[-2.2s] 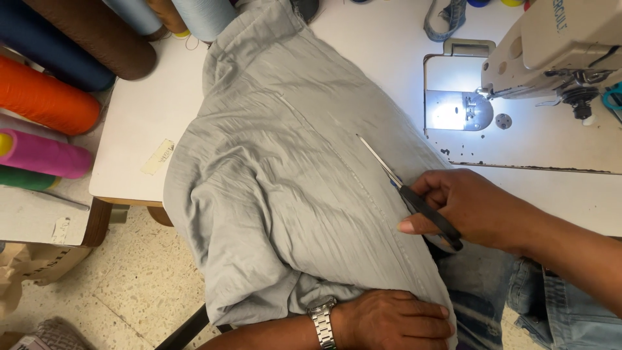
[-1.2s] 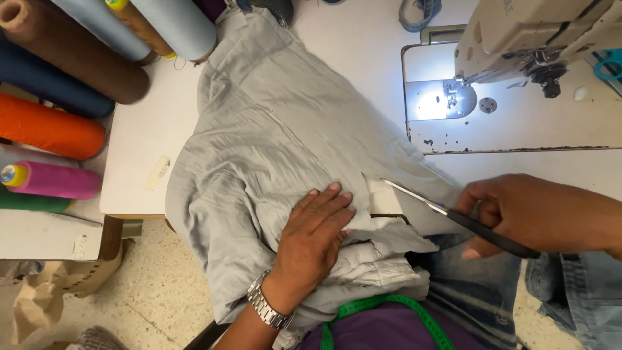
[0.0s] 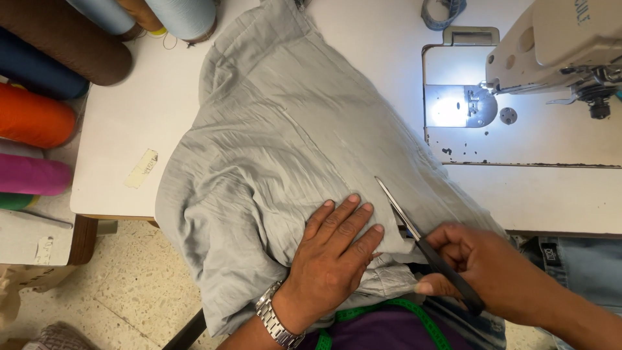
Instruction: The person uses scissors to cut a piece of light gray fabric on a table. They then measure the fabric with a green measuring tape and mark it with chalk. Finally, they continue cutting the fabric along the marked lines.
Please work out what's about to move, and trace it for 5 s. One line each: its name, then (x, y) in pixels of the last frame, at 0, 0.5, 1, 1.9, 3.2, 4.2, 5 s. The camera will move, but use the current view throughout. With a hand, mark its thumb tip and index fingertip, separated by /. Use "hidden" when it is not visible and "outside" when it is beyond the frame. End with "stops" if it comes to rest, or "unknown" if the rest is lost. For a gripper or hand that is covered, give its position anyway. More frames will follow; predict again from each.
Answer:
black-handled scissors: (426, 247) (424, 238) (425, 233) (430, 247) (424, 244) (423, 246) (424, 254)
light gray fabric garment: (294, 185) (292, 182) (294, 184) (296, 185) (304, 187) (320, 192) (330, 199)
left hand: (381, 246)/(382, 232) (379, 247)/(384, 236) (379, 251)/(385, 241) (376, 258)/(385, 252) (381, 274)/(387, 277) (384, 299)/(392, 298) (390, 315)/(392, 316)
right hand: (414, 279)/(423, 264) (415, 272)/(421, 253) (414, 269)/(421, 252) (415, 281)/(418, 262) (407, 277)/(415, 260) (407, 280)/(413, 249) (407, 285)/(416, 260)

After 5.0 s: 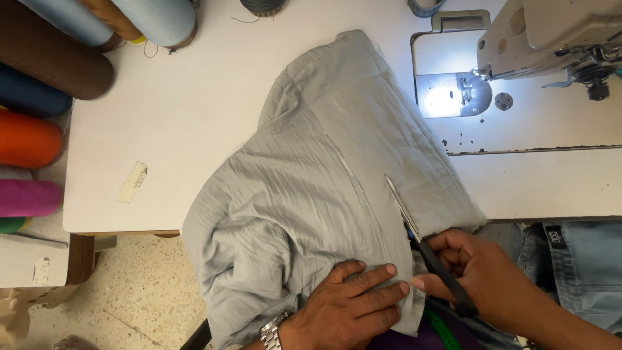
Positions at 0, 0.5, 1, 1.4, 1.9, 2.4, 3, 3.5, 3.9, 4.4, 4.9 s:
black-handled scissors: (425, 248) (426, 246) (424, 241) (424, 235) (419, 236) (416, 225) (423, 246) (432, 263) (431, 270) (431, 274) (434, 283)
light gray fabric garment: (326, 199) (329, 203) (331, 207) (332, 206) (330, 216) (341, 205) (349, 238) (362, 243) (365, 260) (368, 280) (366, 283)
left hand: (394, 313)/(396, 314) (393, 321)/(396, 322) (393, 328)/(397, 327) (390, 329)/(395, 328) (365, 323)/(377, 306) (316, 99)/(279, 111) (271, 115)/(293, 89) (243, 147)/(280, 83) (235, 183)/(284, 95) (235, 215)/(281, 155) (234, 222)/(280, 154)
right hand: (410, 281)/(418, 254) (411, 281)/(419, 263) (408, 276)/(417, 256) (407, 269)/(417, 249) (405, 267)/(416, 253) (405, 265)/(415, 246) (417, 292)/(412, 232) (422, 305)/(423, 262) (422, 311)/(422, 266) (422, 315)/(424, 274) (422, 322)/(429, 283)

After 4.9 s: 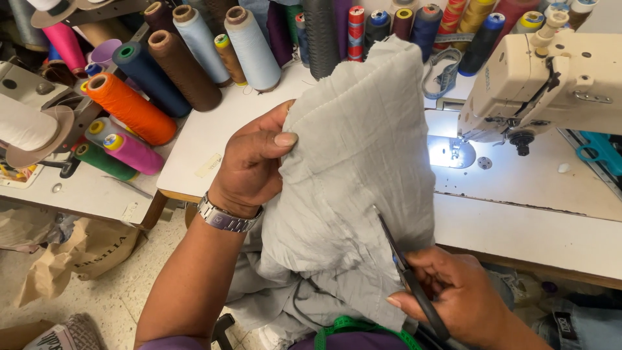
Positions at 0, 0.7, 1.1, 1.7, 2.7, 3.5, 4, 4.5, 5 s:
black-handled scissors: (407, 272) (408, 273) (407, 267) (405, 264) (406, 257) (405, 251) (407, 249) (406, 253) (407, 256)
light gray fabric garment: (346, 200) (350, 206) (348, 206) (348, 214) (346, 213) (346, 217) (347, 221) (348, 227) (349, 232)
left hand: (291, 141)/(318, 121) (298, 150)/(326, 130) (299, 154)/(325, 138) (307, 163)/(334, 143) (315, 165)/(334, 148) (321, 170)/(344, 153) (328, 178)/(340, 170) (349, 190)/(331, 183) (352, 198)/(337, 191)
right hand: (393, 302)/(403, 271) (389, 305)/(395, 249) (389, 301)/(398, 252) (385, 300)/(395, 245) (384, 294)/(396, 242) (386, 288)/(404, 249) (385, 287)/(402, 245) (386, 290)/(395, 237) (386, 290)/(400, 254)

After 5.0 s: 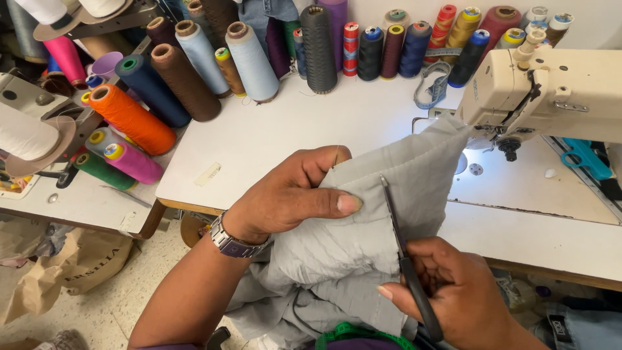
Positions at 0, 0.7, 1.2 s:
left hand: (354, 203)/(339, 197) (364, 221)/(352, 212) (366, 226)/(352, 218)

